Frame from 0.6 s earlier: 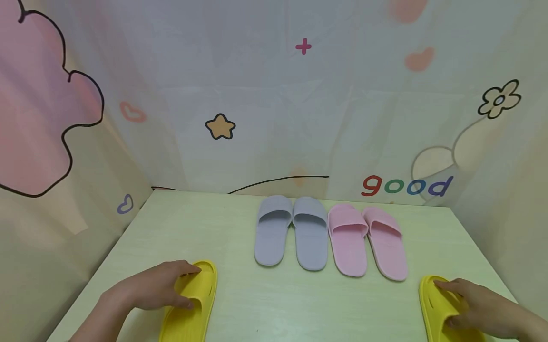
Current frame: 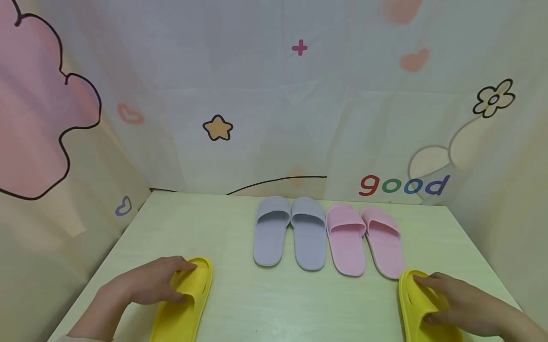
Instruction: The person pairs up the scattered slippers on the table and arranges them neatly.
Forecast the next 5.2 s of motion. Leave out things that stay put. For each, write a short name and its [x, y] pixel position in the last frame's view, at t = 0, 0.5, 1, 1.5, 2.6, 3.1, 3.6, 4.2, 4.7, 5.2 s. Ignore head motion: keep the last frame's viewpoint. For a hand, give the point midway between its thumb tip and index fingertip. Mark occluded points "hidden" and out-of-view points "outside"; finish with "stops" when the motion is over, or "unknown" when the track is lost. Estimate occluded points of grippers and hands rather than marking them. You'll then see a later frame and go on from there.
yellow slipper: [426, 316] [397, 312] [351, 306] [310, 304] [238, 305] [222, 308] [222, 309] [226, 306] [225, 305] [225, 299]
left hand: [203, 276] [201, 275] [201, 276] [201, 276] [200, 275] [199, 276] [201, 273] [203, 305] [202, 314] [202, 305]
right hand: [411, 289] [381, 284] [337, 279] [301, 275] [231, 277] [219, 277] [219, 287] [202, 319] [199, 324] [200, 317]

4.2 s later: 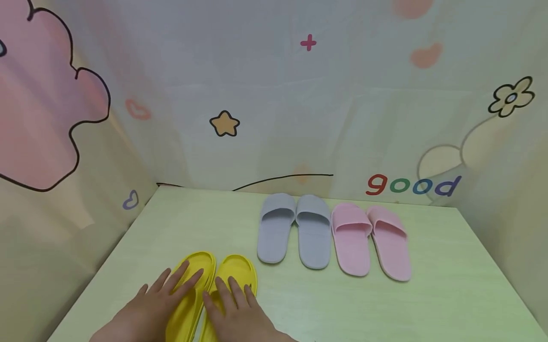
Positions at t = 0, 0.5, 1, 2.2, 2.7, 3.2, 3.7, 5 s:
yellow slipper: [186, 299] [186, 298] [187, 294] [188, 274] [190, 265] [192, 257] [195, 248] [202, 232]
yellow slipper: [230, 302] [229, 301] [228, 296] [227, 280] [228, 269] [230, 260] [232, 252] [237, 234]
left hand: [207, 301] [206, 309] [206, 300] [201, 272] [202, 263] [205, 254] [209, 245] [214, 228]
right hand: [206, 314] [203, 319] [204, 312] [213, 290] [215, 278] unknown

